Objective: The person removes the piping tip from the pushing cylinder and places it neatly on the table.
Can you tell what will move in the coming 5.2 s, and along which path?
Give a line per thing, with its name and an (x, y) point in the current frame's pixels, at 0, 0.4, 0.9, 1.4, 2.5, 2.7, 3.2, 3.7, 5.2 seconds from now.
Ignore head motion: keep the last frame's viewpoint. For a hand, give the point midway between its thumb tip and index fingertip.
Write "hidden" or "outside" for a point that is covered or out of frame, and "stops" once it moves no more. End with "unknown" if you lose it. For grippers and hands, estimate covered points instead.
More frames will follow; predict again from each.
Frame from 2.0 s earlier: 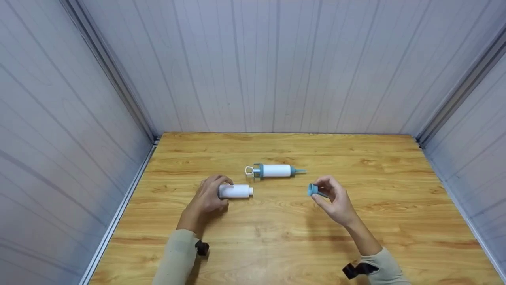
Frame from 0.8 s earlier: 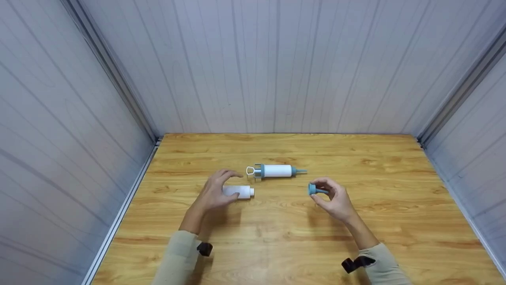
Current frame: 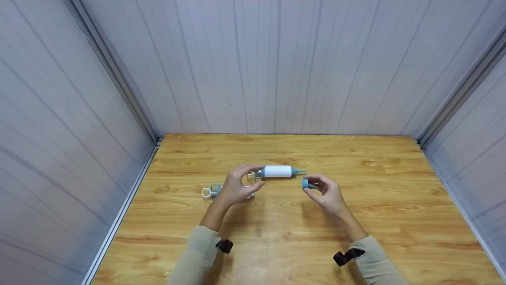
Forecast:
blue screw ring cap: (305, 184) (301, 183) (297, 181) (293, 182) stops
blue piping tip: (314, 187) (310, 186) (306, 184) (302, 185) (298, 185) (296, 183) (294, 185) (293, 184) (284, 182)
left hand: (261, 173) (272, 174) (282, 177) (286, 179) (286, 178) (284, 177) (282, 178) stops
right hand: (302, 182) (300, 181) (294, 180) stops

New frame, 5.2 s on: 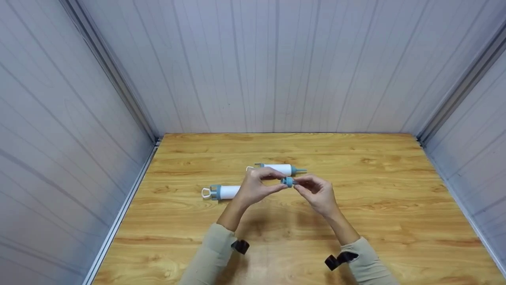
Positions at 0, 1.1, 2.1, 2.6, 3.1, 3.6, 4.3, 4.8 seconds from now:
blue screw ring cap: (289, 182) (292, 182) (294, 181) (298, 180) (305, 179) (319, 174) (329, 173) (331, 177)
blue piping tip: (284, 181) (286, 181) (288, 183) (289, 182) (290, 180) (293, 174) (296, 169) (294, 174)
left hand: (284, 180) (287, 180) (285, 183) (283, 182) (282, 180) (286, 175) (289, 168) (287, 172)
right hand: (293, 182) (291, 181) (294, 181) (297, 180) (305, 178) (319, 175) (329, 173) (330, 175)

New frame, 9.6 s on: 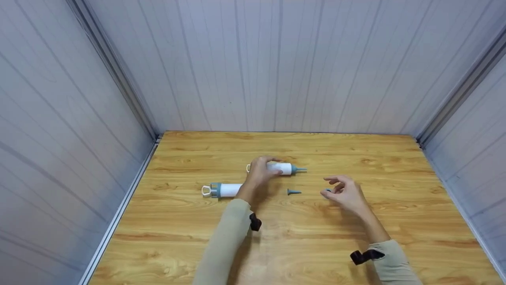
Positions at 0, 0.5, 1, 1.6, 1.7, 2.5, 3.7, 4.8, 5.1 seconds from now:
white and blue piping syringe with nozzle: (276, 169) (276, 164) (275, 167) (274, 168) (274, 168) (273, 167) (264, 164) (267, 168) (269, 170)
left hand: (279, 164) (274, 165) (272, 166) (267, 169) (267, 169) (265, 166) (256, 164) (257, 168) (260, 170)
right hand: (321, 184) (319, 183) (319, 180) (322, 178) (322, 178) (323, 177) (319, 169) (310, 173) (307, 174)

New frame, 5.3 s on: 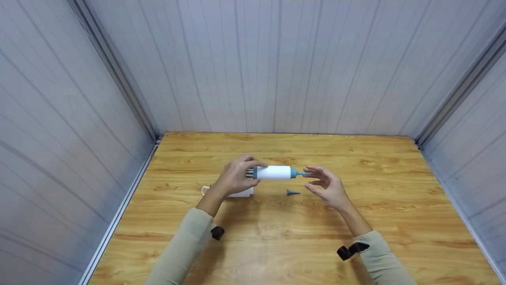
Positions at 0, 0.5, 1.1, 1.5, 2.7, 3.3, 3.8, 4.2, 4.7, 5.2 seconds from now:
white and blue piping syringe with nozzle: (271, 173) (276, 174) (280, 177) (281, 177) (280, 183) stops
left hand: (261, 172) (265, 174) (269, 177) (270, 178) (273, 183) stops
right hand: (304, 175) (301, 176) (299, 177) (300, 177) (302, 182) (302, 184) (301, 184) (302, 184) (302, 187) (303, 183)

